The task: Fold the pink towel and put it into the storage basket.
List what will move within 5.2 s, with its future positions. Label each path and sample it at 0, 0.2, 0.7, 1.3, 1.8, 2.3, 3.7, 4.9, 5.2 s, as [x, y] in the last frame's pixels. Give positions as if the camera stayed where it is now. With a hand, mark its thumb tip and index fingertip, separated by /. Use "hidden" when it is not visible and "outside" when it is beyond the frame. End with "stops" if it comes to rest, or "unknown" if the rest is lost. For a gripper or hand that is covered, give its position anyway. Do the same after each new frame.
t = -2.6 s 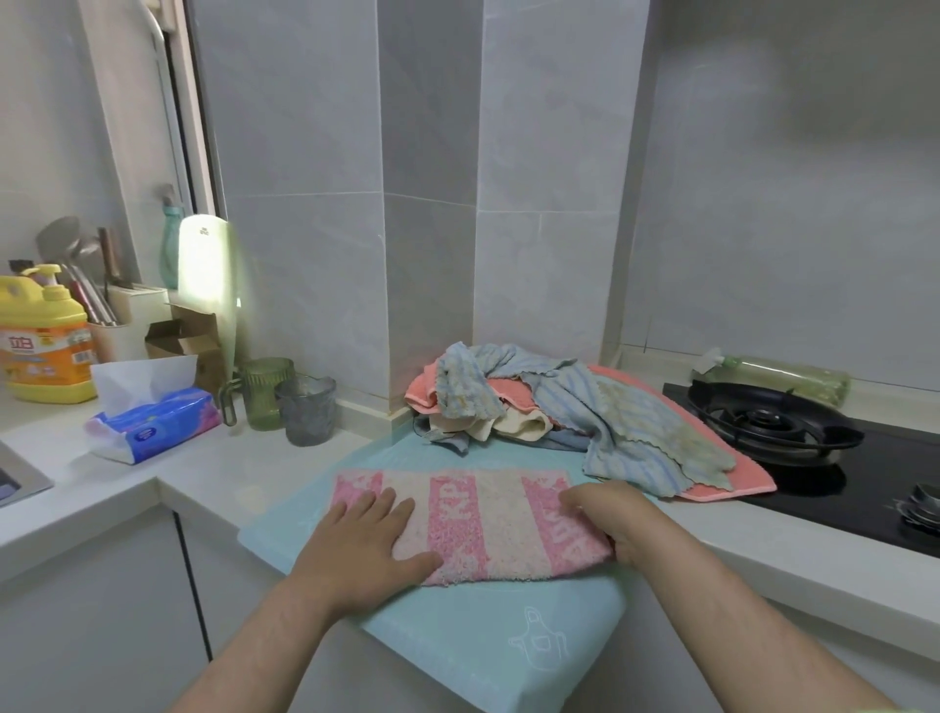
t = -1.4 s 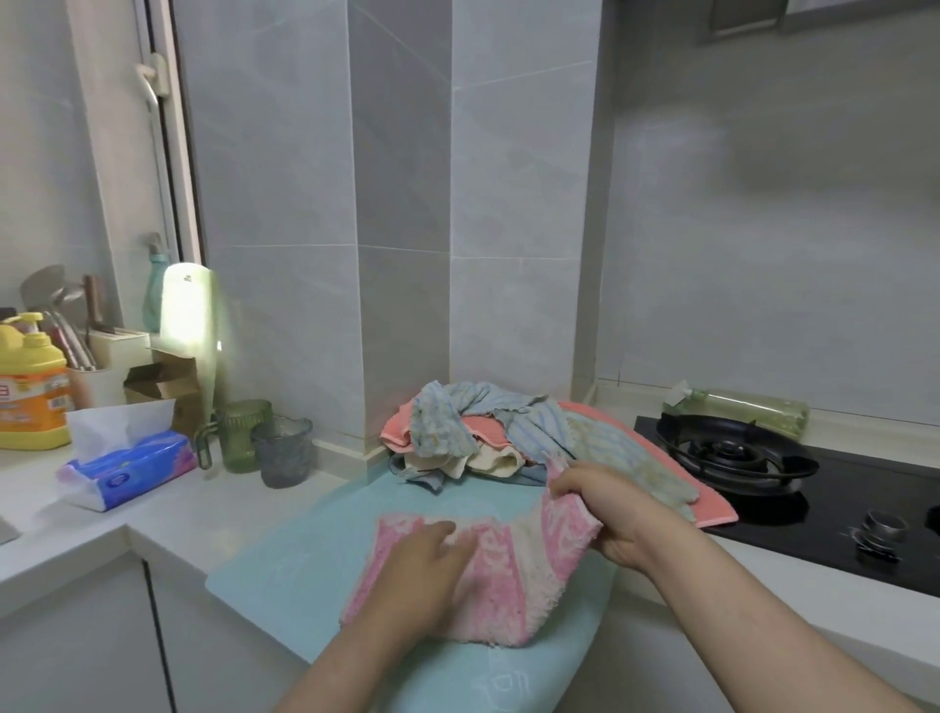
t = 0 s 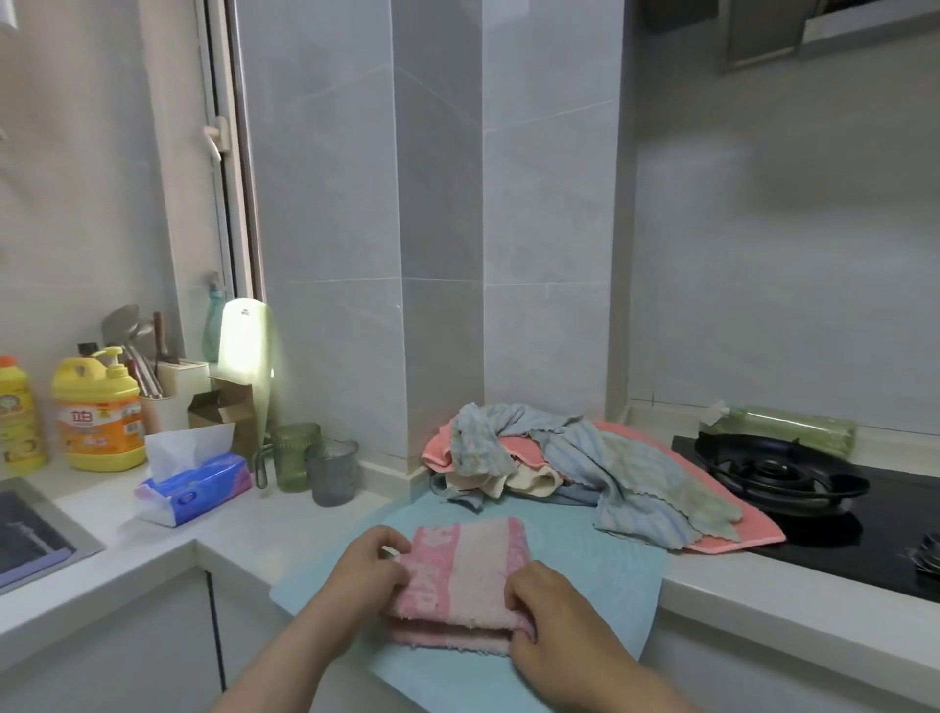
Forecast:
pink and white striped towel: [463, 579] [460, 581] [460, 585] [463, 595] [478, 596] [495, 598] [490, 594] [478, 543] [488, 560]
left hand: [397, 578]/[411, 557] [401, 594]/[422, 566] [440, 537]/[445, 524] [442, 527]/[439, 501] [463, 561]/[459, 523] [478, 545]/[465, 516] [465, 537]/[462, 523] [453, 535]/[467, 520] [443, 575]/[456, 547]
right hand: [525, 622]/[515, 609] [516, 624]/[496, 615] [491, 621]/[487, 621] [483, 554]/[490, 520] [501, 527]/[497, 516] [493, 533]/[494, 533] [507, 569]/[522, 574] [497, 566]/[494, 538] [528, 576]/[510, 550]

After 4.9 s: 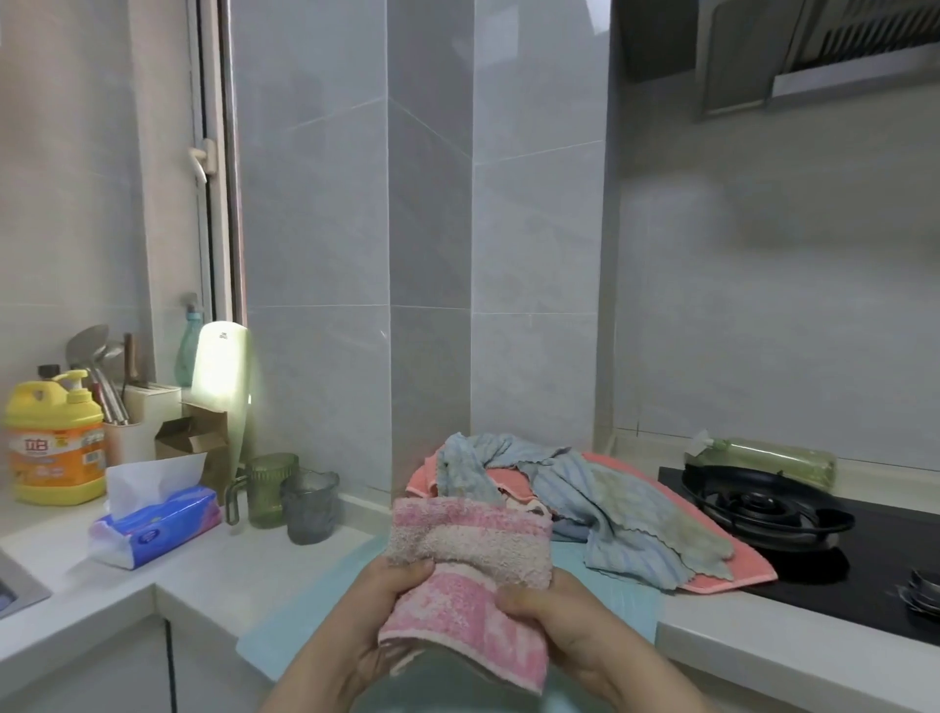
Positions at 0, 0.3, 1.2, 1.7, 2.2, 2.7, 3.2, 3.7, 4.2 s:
pink and white striped towel: [467, 588] [478, 605] [475, 623] [473, 630] [472, 650] [474, 651] [473, 649] [468, 616] [463, 612]
left hand: [441, 580]/[456, 562] [429, 623]/[443, 591] [424, 628]/[449, 599] [411, 628]/[428, 603] [395, 677]/[418, 660] [427, 645]/[414, 674] [423, 654]/[416, 610] [418, 558]/[415, 589] [407, 551]/[407, 587]
right hand: [489, 614]/[484, 581] [520, 622]/[501, 594] [531, 623]/[507, 599] [537, 623]/[522, 592] [544, 653]/[537, 644] [527, 616]/[537, 650] [514, 648]/[524, 612] [501, 575]/[521, 560] [503, 556]/[515, 586]

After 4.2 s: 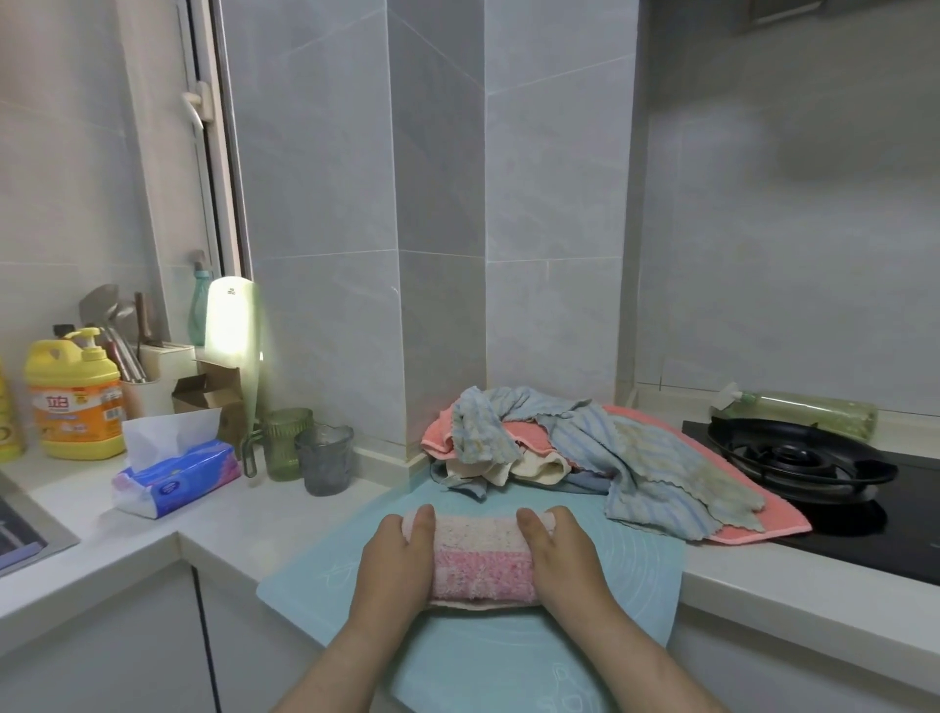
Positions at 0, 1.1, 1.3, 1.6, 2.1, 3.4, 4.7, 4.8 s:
pink and white striped towel: [480, 560] [479, 540] [479, 538] [489, 529] [723, 389] outside outside outside
left hand: [422, 500]/[422, 536] [436, 543]/[428, 529] [447, 534]/[424, 532] [444, 519]/[438, 519] [660, 372]/[649, 374] outside outside outside
right hand: [521, 506]/[534, 535] [518, 546]/[524, 518] [527, 544]/[530, 525] [529, 529]/[539, 524] [802, 404]/[795, 395] outside outside outside

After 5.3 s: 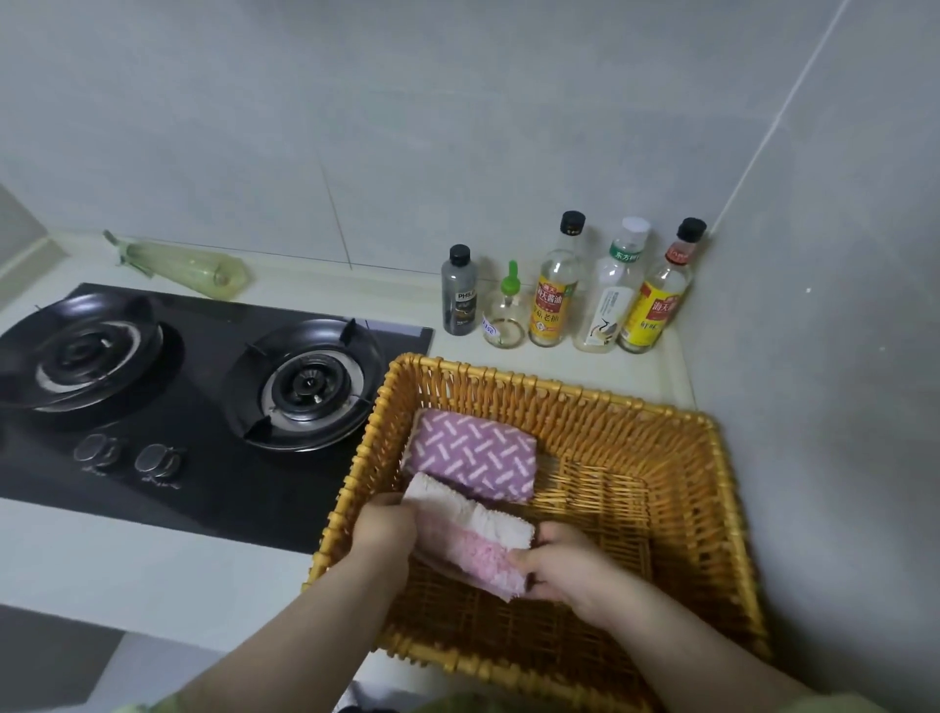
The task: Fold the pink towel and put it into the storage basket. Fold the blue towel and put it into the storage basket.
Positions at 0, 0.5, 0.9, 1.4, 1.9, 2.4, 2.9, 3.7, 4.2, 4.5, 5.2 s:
pink and white striped towel: [467, 537] [470, 525] [474, 524] [477, 527] [476, 524] [480, 524] [479, 531] [486, 522] [452, 521] [452, 521] hidden
left hand: [407, 500]/[400, 492] [460, 518]/[429, 446] [459, 522]/[423, 467] [457, 522]/[435, 464] [418, 534]/[423, 462] [466, 471]/[457, 409] [465, 495]/[455, 458] [489, 513]/[473, 436] [363, 480]/[331, 399] outside unknown
right hand: [509, 560]/[509, 541] [501, 537]/[509, 529] [505, 530]/[506, 519] [504, 534]/[501, 522] [511, 527]/[507, 512] [511, 492]/[528, 439] [490, 504]/[508, 454] [486, 533]/[506, 453] [488, 475]/[491, 408] [388, 474]/[389, 410] outside

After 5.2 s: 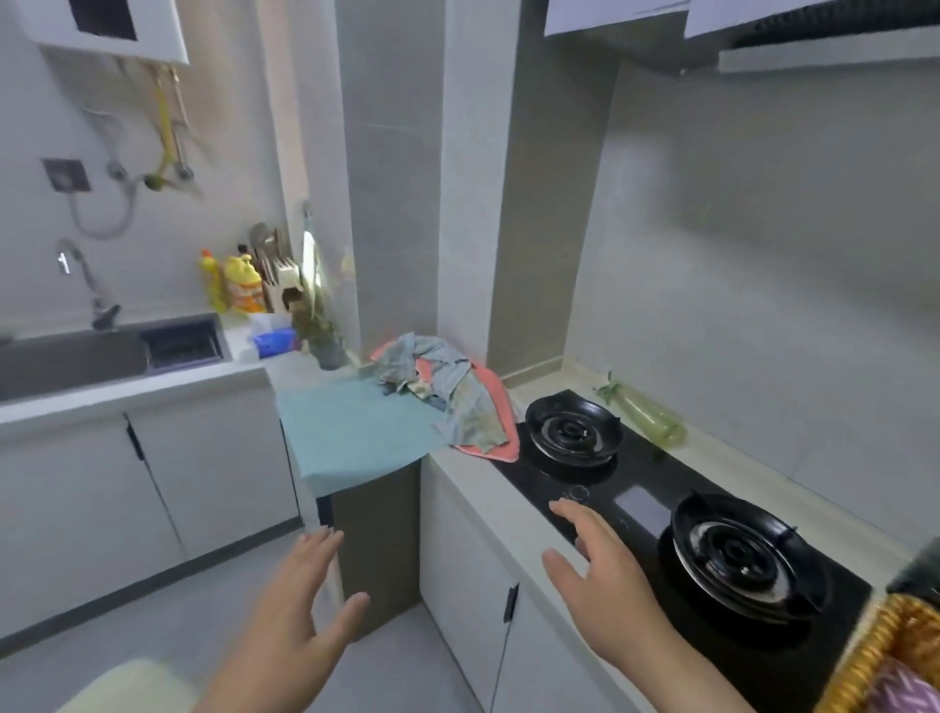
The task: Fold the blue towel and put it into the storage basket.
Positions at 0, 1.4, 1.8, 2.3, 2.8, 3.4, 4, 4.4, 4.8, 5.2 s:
blue striped towel: [452, 385] [452, 385] [452, 385] [452, 380] [450, 376] [433, 376] [361, 426] [340, 435] [326, 434] [322, 423]
left hand: [366, 587]/[338, 514] [342, 376]/[339, 360] [364, 354]/[367, 344] [396, 340]/[405, 334] [416, 346]/[412, 348] [387, 344]/[400, 335] [297, 366]/[322, 363] [263, 400]/[293, 395] [250, 406]/[287, 392] [273, 403]/[288, 394]
right hand: [548, 545]/[545, 495] [426, 372]/[427, 358] [444, 360]/[451, 354] [457, 358]/[454, 363] [443, 345]/[439, 343] [419, 376]/[410, 370] [376, 396]/[368, 394] [339, 418]/[355, 417] [313, 410]/[325, 425] [322, 401]/[320, 404]

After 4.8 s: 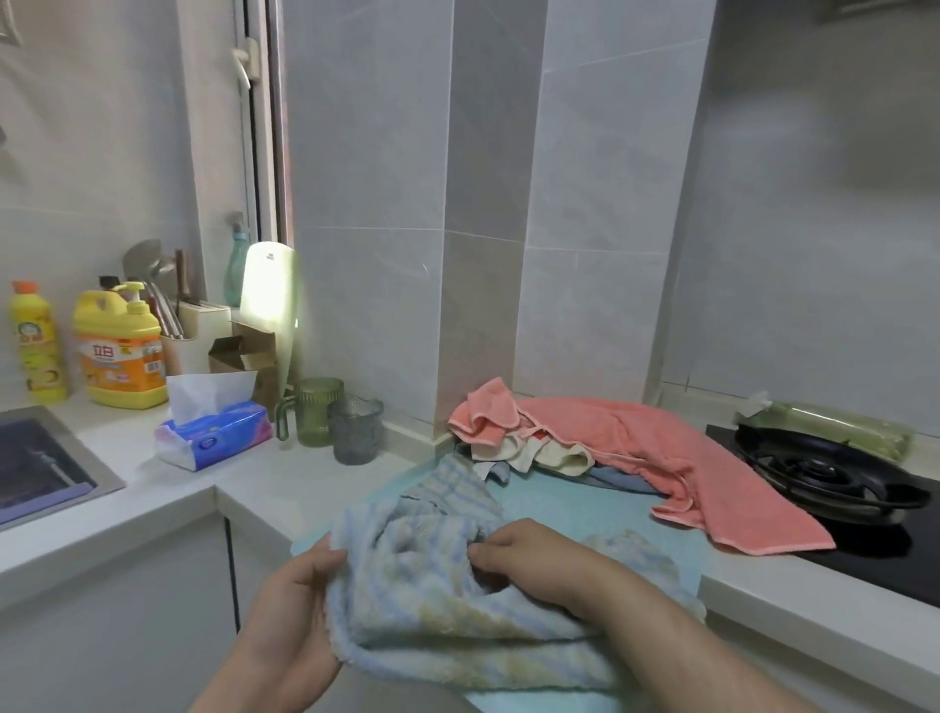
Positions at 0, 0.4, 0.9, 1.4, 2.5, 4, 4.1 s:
blue striped towel: [463, 600] [433, 575] [520, 457] [572, 411] [587, 386] [558, 410] [559, 407]
left hand: [367, 584]/[401, 515] [362, 555]/[397, 519] [467, 406]/[481, 365] [532, 299]/[540, 303] [467, 270]/[481, 210] [390, 206]/[389, 221] [379, 186]/[382, 205]
right hand: [464, 546]/[497, 578] [477, 517]/[478, 526] [628, 372]/[566, 397] [654, 366]/[621, 361] [747, 311]/[742, 268] [788, 218]/[784, 227] [804, 204]/[793, 215]

